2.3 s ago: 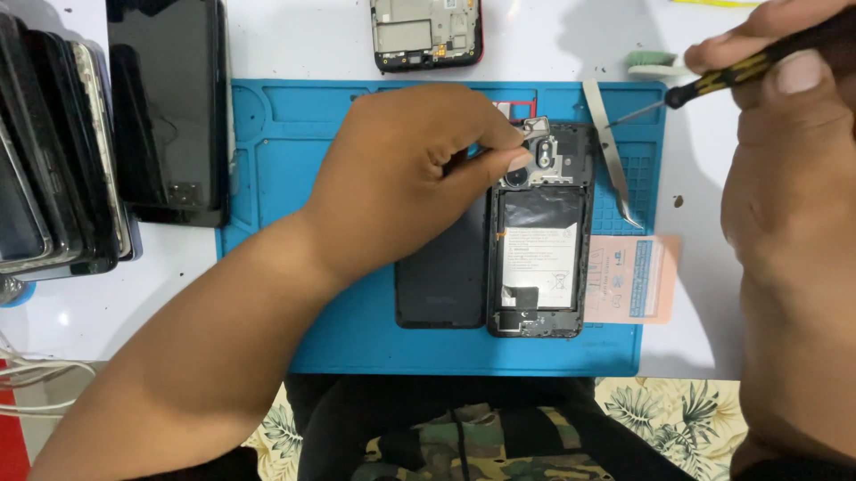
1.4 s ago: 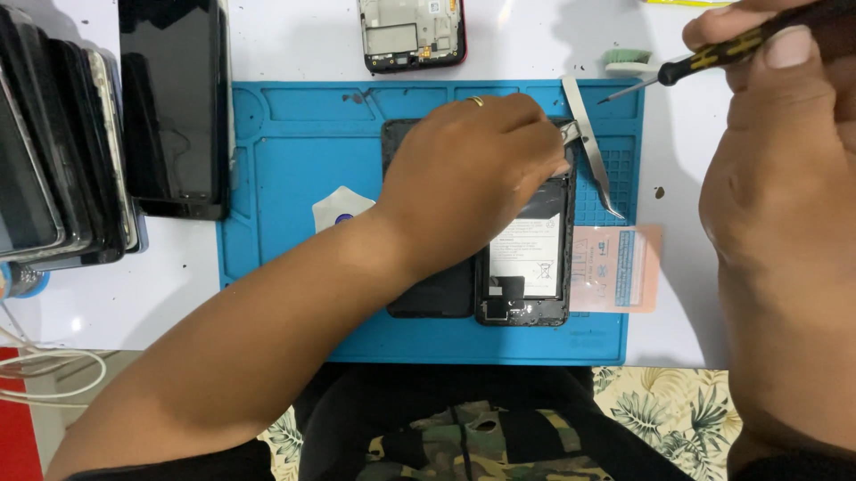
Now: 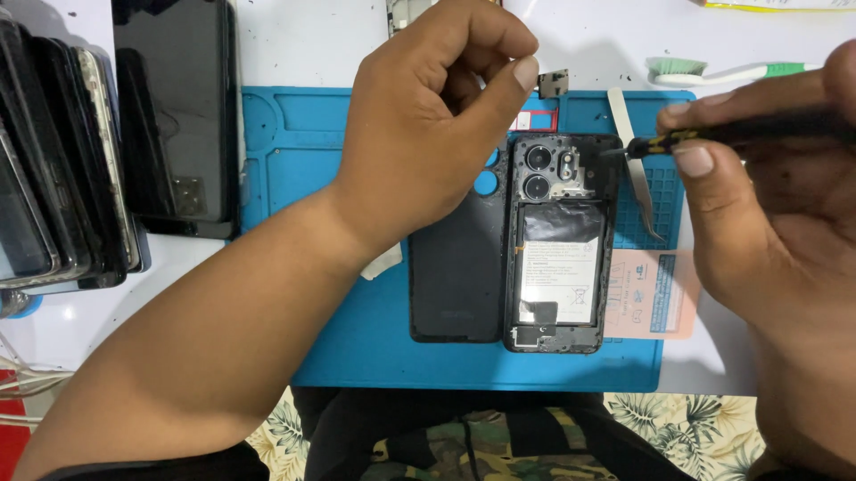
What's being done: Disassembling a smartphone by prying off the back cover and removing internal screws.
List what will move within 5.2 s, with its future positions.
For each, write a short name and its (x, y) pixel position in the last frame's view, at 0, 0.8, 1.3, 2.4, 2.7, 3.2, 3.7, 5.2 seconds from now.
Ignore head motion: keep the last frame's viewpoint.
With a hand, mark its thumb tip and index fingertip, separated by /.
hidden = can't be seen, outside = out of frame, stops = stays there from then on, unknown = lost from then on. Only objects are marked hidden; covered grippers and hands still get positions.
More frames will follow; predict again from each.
black and yellow screwdriver: (729, 135) (698, 155) (706, 154) (722, 141) (724, 141) (716, 148) (749, 122) (781, 110)
small metal bracket: (550, 84) (558, 85) (554, 88) (571, 99) (573, 103) (577, 107) (583, 111) (595, 154)
left hand: (526, 68)/(526, 67) (532, 66)/(534, 63) (529, 68)/(529, 69) (547, 91)/(537, 87) (549, 94)/(539, 93) (553, 114)/(546, 117) (554, 123)/(554, 126) (562, 166)/(548, 189)
right hand: (691, 140)/(807, 51) (663, 177)/(795, 97) (657, 165)/(784, 101) (662, 167)/(840, 72) (693, 163)/(851, 50) (684, 160)/(843, 79) (722, 137)/outside (854, 111)/(819, 62)

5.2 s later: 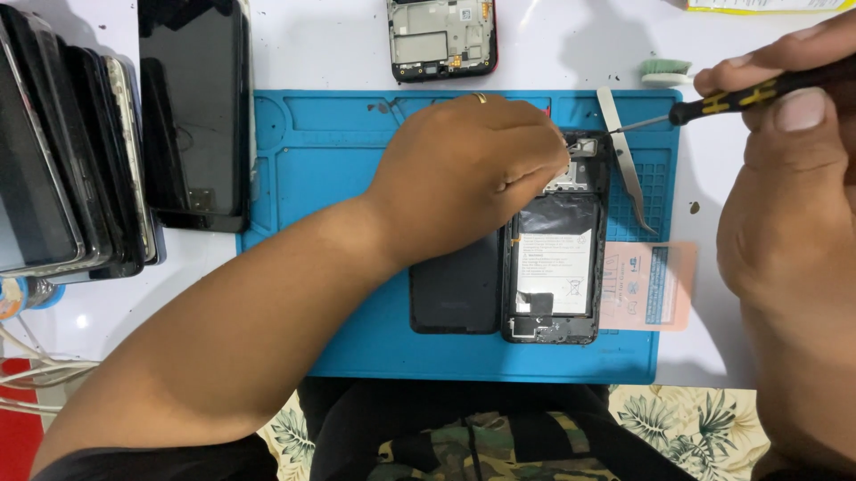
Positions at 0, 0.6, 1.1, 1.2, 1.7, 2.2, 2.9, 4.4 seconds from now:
black and yellow screwdriver: (749, 98) (752, 101) (752, 102) (754, 103) (752, 104) (713, 124) (685, 147) (637, 132)
small metal bracket: (582, 146) (575, 141) (582, 145) (584, 132) (578, 150) (562, 119) (532, 100) (528, 98)
left hand: (552, 158)/(539, 179) (548, 151)/(534, 171) (554, 163)/(542, 174) (553, 153)/(543, 167) (553, 154)/(548, 167) (540, 120)/(541, 106) (512, 76)/(519, 49) (505, 73)/(512, 53)
right hand: (811, 94)/(782, 53) (816, 105)/(793, 57) (816, 105)/(788, 61) (818, 107)/(790, 62) (811, 106)/(784, 62) (728, 120)/(723, 91) (652, 155)/(709, 103) (609, 147)/(695, 70)

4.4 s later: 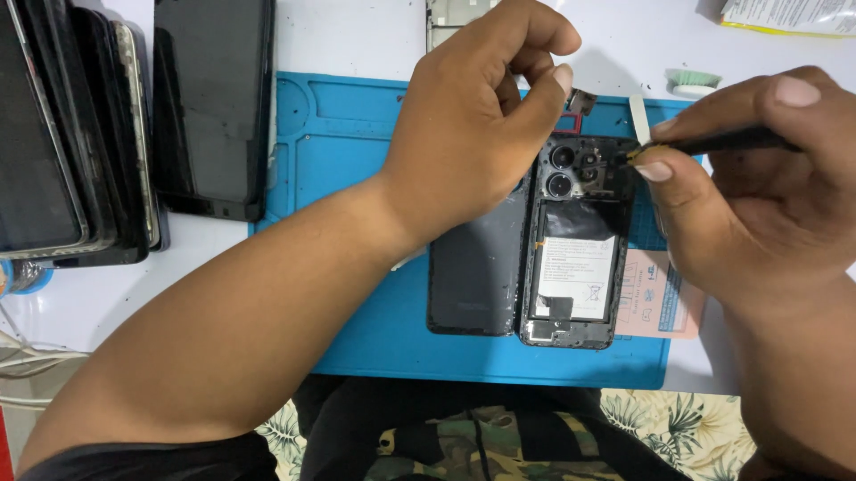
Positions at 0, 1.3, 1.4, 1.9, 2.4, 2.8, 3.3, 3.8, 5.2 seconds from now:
black and yellow screwdriver: (698, 144) (686, 168) (704, 157) (689, 171) (690, 173) (700, 168) (718, 152) (697, 175) (741, 150)
small metal bracket: (580, 102) (583, 102) (583, 101) (591, 97) (592, 69) (593, 69) (592, 60) (590, 69) hidden
left hand: (559, 75)/(570, 55) (567, 76)/(574, 56) (566, 75)/(574, 55) (573, 71)/(579, 83) (572, 75)/(571, 85) (573, 92)/(569, 88) (568, 82)/(560, 94) (569, 96)/(553, 101) (553, 164)/(550, 174)
right hand: (656, 157)/(783, 88) (663, 171)/(779, 125) (682, 175)/(818, 95) (655, 203)/(803, 125) (670, 181)/(794, 129) (682, 170)/(811, 116) (695, 166)/(707, 131) (670, 175)/(770, 141) (787, 159)/(770, 116)

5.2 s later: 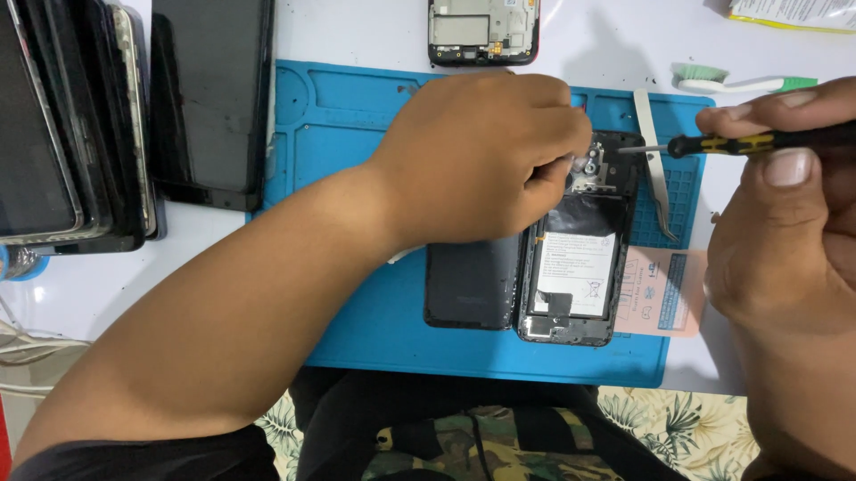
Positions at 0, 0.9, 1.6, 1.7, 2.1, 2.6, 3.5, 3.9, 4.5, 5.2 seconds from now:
black and yellow screwdriver: (749, 144) (732, 121) (696, 116) (692, 120) (705, 113) (718, 108) (707, 127) (700, 132) (700, 137) (765, 103)
small metal bracket: hidden (586, 76) (591, 77) (588, 78) (588, 76) (586, 79) (586, 78) (586, 77) (584, 79) (585, 116)
left hand: (556, 157)/(553, 167) (565, 71)/(556, 94) (570, 71)/(563, 89) (565, 71)/(567, 86) (567, 70)/(561, 87) (562, 75)/(560, 86) (561, 77)/(560, 86) (559, 75)/(561, 85) (560, 74)/(567, 78) (577, 99)/(588, 90)
right hand: (796, 154)/(780, 109) (711, 119)/(722, 97) (660, 122)/(779, 59) (665, 124)/(764, 53) (653, 113)/(798, 47) (690, 122)/(841, 37) (677, 132)/(855, 57) (670, 125)/(831, 87) (675, 140)/(835, 94) (783, 100)/(779, 74)

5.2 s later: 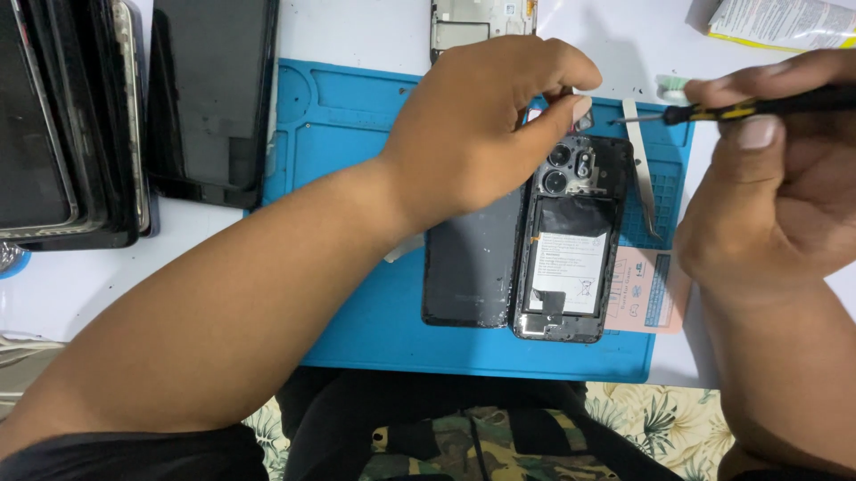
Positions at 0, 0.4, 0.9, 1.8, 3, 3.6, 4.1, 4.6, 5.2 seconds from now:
black and yellow screwdriver: (749, 110) (759, 105) (775, 106) (692, 113) (653, 166) (631, 189) (619, 203) (627, 186) (619, 194)
small metal bracket: (583, 119) (578, 128) (588, 129) (582, 99) (583, 110) stops
left hand: (576, 103)/(587, 95) (579, 114)/(581, 99) (582, 110)/(586, 102) (573, 78)/(557, 97) (571, 91)/(562, 106) (571, 91)/(553, 112) stops
right hand: (765, 107)/(761, 84) (791, 109)/(802, 69) (805, 110)/(817, 72) (722, 101)/(723, 66) (633, 177)/(715, 102) (583, 219)/(678, 168) (601, 229)/(642, 188) (601, 211)/(614, 160) (589, 215)/(645, 181)

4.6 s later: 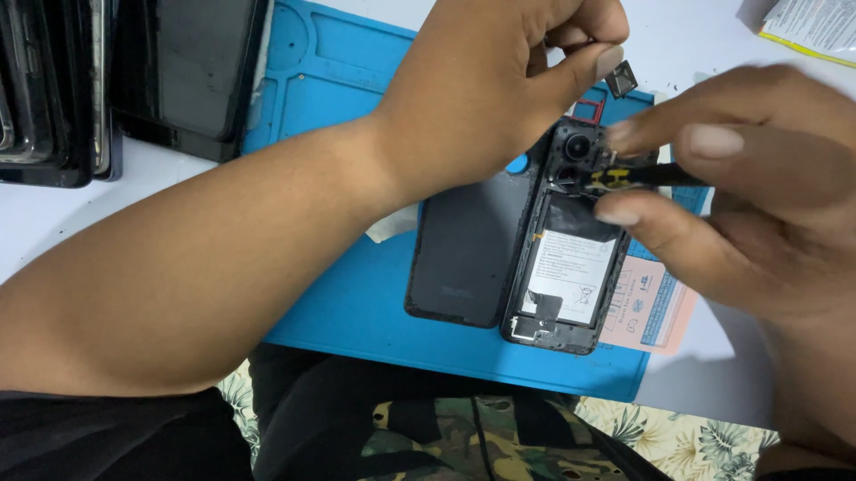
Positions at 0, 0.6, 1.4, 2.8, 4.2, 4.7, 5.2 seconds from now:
black and yellow screwdriver: (655, 175) (647, 182) (649, 204) (666, 173) (752, 87) (743, 85) (738, 87)
left hand: (610, 46)/(591, 63) (609, 47)/(585, 69) (610, 49)/(593, 60) (556, 38)/(545, 59) (563, 126)/(613, 89) (553, 132)/(606, 95) (561, 101)/(605, 59)
right hand: (620, 202)/(646, 142) (605, 206)/(687, 165) (611, 234)/(693, 209) (639, 198)/(771, 101) (795, 87)/(768, 49) (792, 84)/(769, 38) (771, 86)/(761, 41)

